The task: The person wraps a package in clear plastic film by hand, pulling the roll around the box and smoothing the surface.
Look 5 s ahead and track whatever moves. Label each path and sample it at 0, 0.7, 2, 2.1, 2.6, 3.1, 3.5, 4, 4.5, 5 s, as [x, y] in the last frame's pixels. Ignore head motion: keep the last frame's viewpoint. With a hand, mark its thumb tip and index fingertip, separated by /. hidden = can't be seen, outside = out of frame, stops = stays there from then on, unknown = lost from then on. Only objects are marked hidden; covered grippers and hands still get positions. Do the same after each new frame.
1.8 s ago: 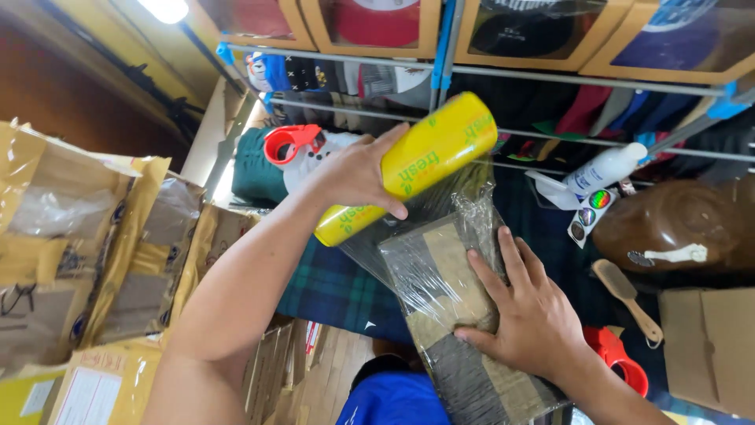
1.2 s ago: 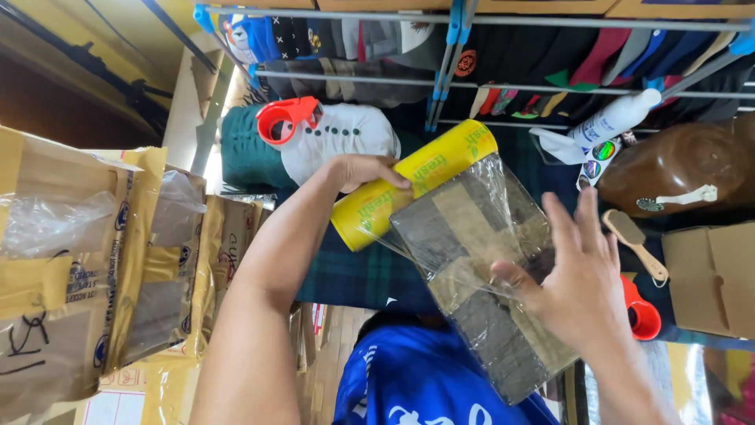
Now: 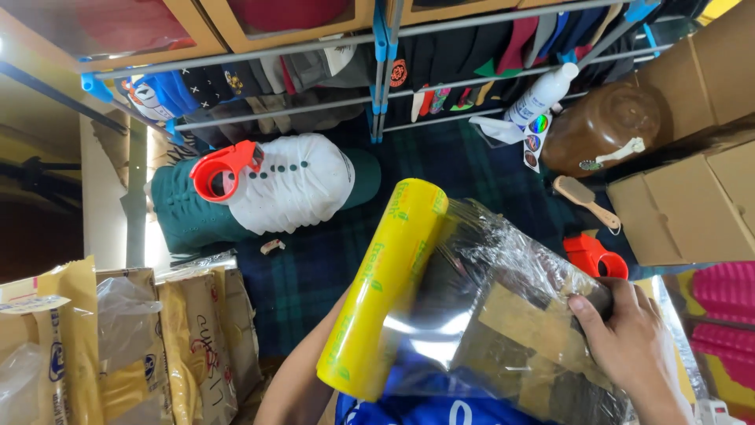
yellow roll of cling film: [382, 287] [477, 271] [428, 281] [435, 284] [330, 257] [318, 275] [289, 257] [326, 268] stops
black taped package: [531, 331] [455, 271] [471, 272] [469, 273] [457, 275] [445, 274] [432, 272] [443, 265] [454, 266] [454, 267]
left hand: [373, 236]/[366, 228] [387, 256]/[305, 237] [458, 288]/[398, 283] [467, 287]/[428, 275] [378, 268]/[268, 234] [346, 282]/[296, 257] [320, 262]/[255, 242] [330, 255]/[302, 238] [336, 263]/[341, 218] [331, 248]/[308, 232]
right hand: [575, 295]/[601, 281] [557, 221]/[547, 195] [512, 264]/[514, 217] [511, 266]/[511, 218] [507, 264]/[510, 219] [506, 267]/[503, 219] [505, 265]/[504, 216] [481, 235]/[493, 195] [449, 237]/[465, 181] [515, 254]/[552, 219]

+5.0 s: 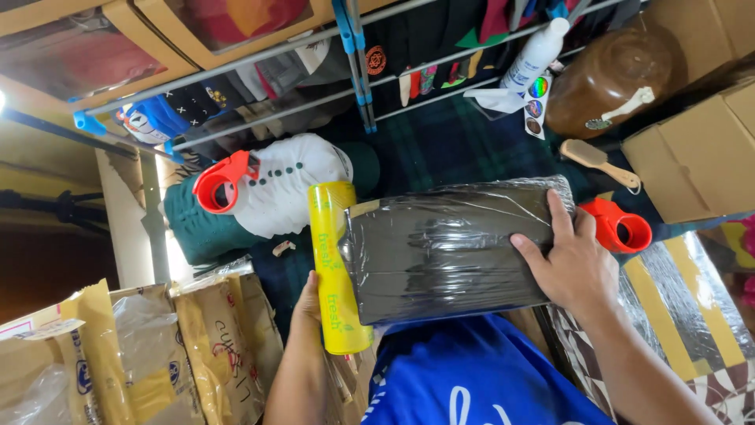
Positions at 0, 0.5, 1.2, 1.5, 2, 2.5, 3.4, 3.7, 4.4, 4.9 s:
yellow roll of cling film: [339, 267] [361, 283] [376, 280] [434, 277] [578, 231] [558, 237] [483, 250] [482, 198] [440, 237] [343, 333]
black taped package: [458, 250] [496, 248] [501, 232] [488, 247] [528, 249] [544, 239] [522, 237] [519, 235] [508, 240] [498, 245]
left hand: [337, 245]/[315, 231] [332, 267]/[307, 255] [391, 294]/[336, 275] [436, 294]/[362, 271] [494, 275]/[413, 252] [602, 234]/[550, 213] [525, 230]/[457, 216] [542, 216]/[412, 146] [486, 230]/[396, 205] [390, 309]/[269, 286]
right hand: [517, 230]/[555, 189] [562, 220]/[583, 177] [584, 205]/[579, 170] [559, 217]/[543, 186] [625, 253]/[590, 168] [607, 248]/[572, 179] [531, 281]/[510, 193] [540, 259]/[532, 162] [518, 267]/[502, 179] [527, 277]/[507, 184]

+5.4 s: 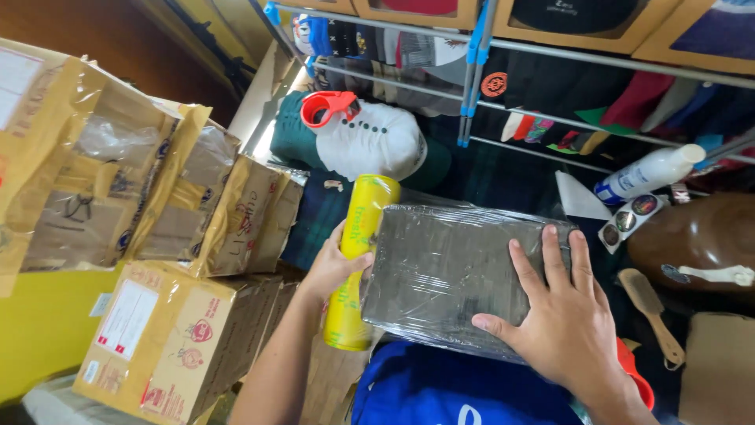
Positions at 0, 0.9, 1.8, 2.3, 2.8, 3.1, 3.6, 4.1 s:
yellow roll of cling film: [360, 262] [363, 238] [391, 230] [428, 243] [403, 239] [412, 253] [408, 250] [366, 232]
black taped package: [470, 281] [472, 277] [514, 270] [590, 293] [471, 277] [470, 285] [463, 285] [461, 268]
left hand: [375, 257]/[360, 221] [355, 230]/[382, 229] [400, 230]/[397, 213] [408, 231]/[446, 245] [425, 244]/[414, 236] [432, 262]/[407, 254] [429, 271]/[383, 211] [396, 251]/[350, 192]
right hand: [476, 321]/[516, 242] [513, 261]/[566, 219] [589, 275]/[626, 238] [708, 313]/[720, 275] [563, 280]/[555, 260] [571, 271]/[596, 238] [459, 287]/[493, 234] [458, 283]/[488, 233]

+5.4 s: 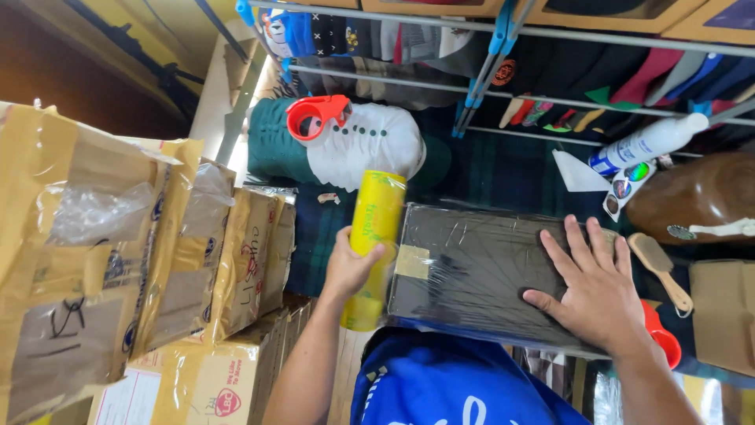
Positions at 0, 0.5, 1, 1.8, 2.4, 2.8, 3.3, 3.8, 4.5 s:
yellow roll of cling film: [373, 250] [378, 252] [389, 240] [391, 258] [465, 251] [570, 232] [579, 236] [498, 205] [434, 180]
black taped package: [501, 277] [507, 272] [498, 272] [520, 280] [485, 282] [607, 257] [587, 258] [571, 252] [557, 247]
left hand: [385, 245]/[356, 229] [364, 228]/[356, 219] [448, 269]/[447, 215] [391, 241]/[410, 250] [471, 295]/[440, 256] [602, 255]/[519, 210] [624, 269]/[543, 221] [547, 225]/[456, 158] [476, 201]/[396, 121]
right hand: [525, 290]/[545, 232] [370, 310]/[401, 236] [532, 265]/[606, 244] [566, 275]/[633, 251] [572, 271]/[579, 244] [669, 270]/[685, 224] [561, 272]/[599, 208] [558, 278]/[589, 211] [564, 281]/[585, 215]

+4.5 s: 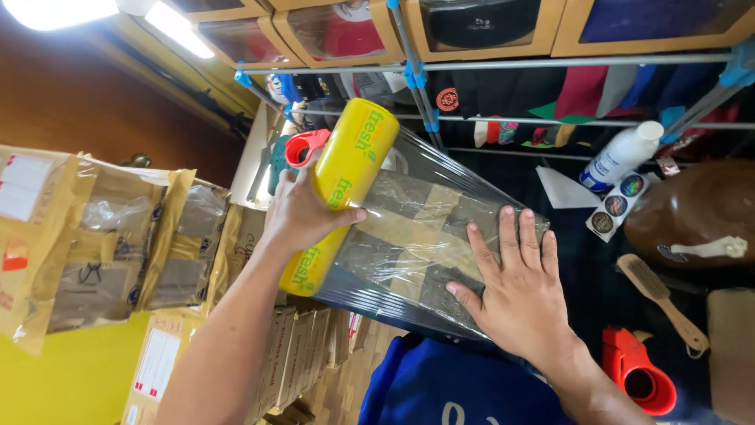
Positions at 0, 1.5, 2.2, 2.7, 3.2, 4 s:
yellow roll of cling film: [339, 197] [367, 224] [388, 227] [373, 239] [382, 241] [350, 227]
black taped package: [431, 254] [460, 259] [559, 274] [514, 256] [526, 256] [456, 252]
left hand: [367, 213]/[313, 152] [345, 240]/[378, 240] [371, 243]/[402, 242] [378, 254]/[375, 240] [363, 253]/[397, 259] [341, 252]/[349, 248]
right hand: [451, 287]/[471, 226] [490, 257]/[579, 239] [646, 293]/[632, 306] [596, 274]/[592, 269] [611, 268]/[608, 285] [542, 274]/[530, 274]

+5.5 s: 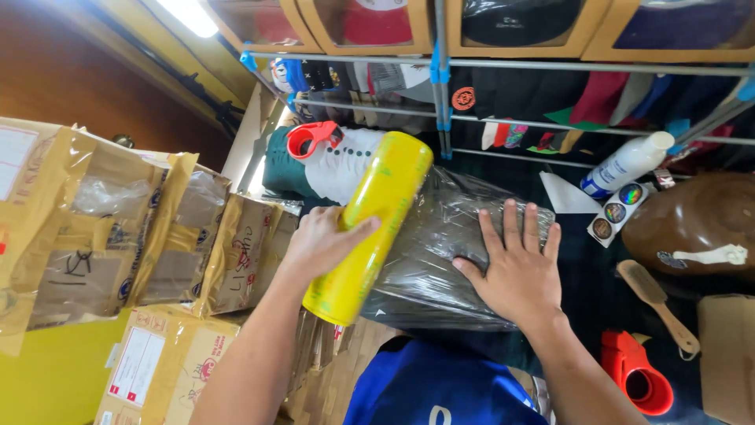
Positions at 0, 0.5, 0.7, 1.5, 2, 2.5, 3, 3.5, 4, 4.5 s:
yellow roll of cling film: [368, 228] [322, 214] [299, 197] [343, 212] [347, 218] [336, 232] [346, 286] [333, 234] [376, 233] [400, 250]
black taped package: [454, 250] [447, 253] [439, 249] [445, 253] [483, 270] [508, 246] [498, 251] [499, 253] [482, 253] [534, 298]
left hand: [378, 225]/[341, 210] [345, 230]/[303, 200] [322, 215]/[277, 174] [327, 209]/[338, 188] [332, 209]/[364, 211] [327, 248]/[356, 227] [351, 298]/[350, 269] [353, 252]/[316, 217] [367, 245]/[386, 231] [370, 259]/[413, 250]
right hand: [455, 257]/[482, 213] [467, 264]/[495, 213] [454, 263]/[478, 213] [513, 262]/[550, 246] [555, 315]/[589, 310] [615, 233]/[633, 237] [461, 225]/[507, 183] [476, 231]/[520, 188] [498, 231]/[546, 205] [590, 283]/[683, 287]

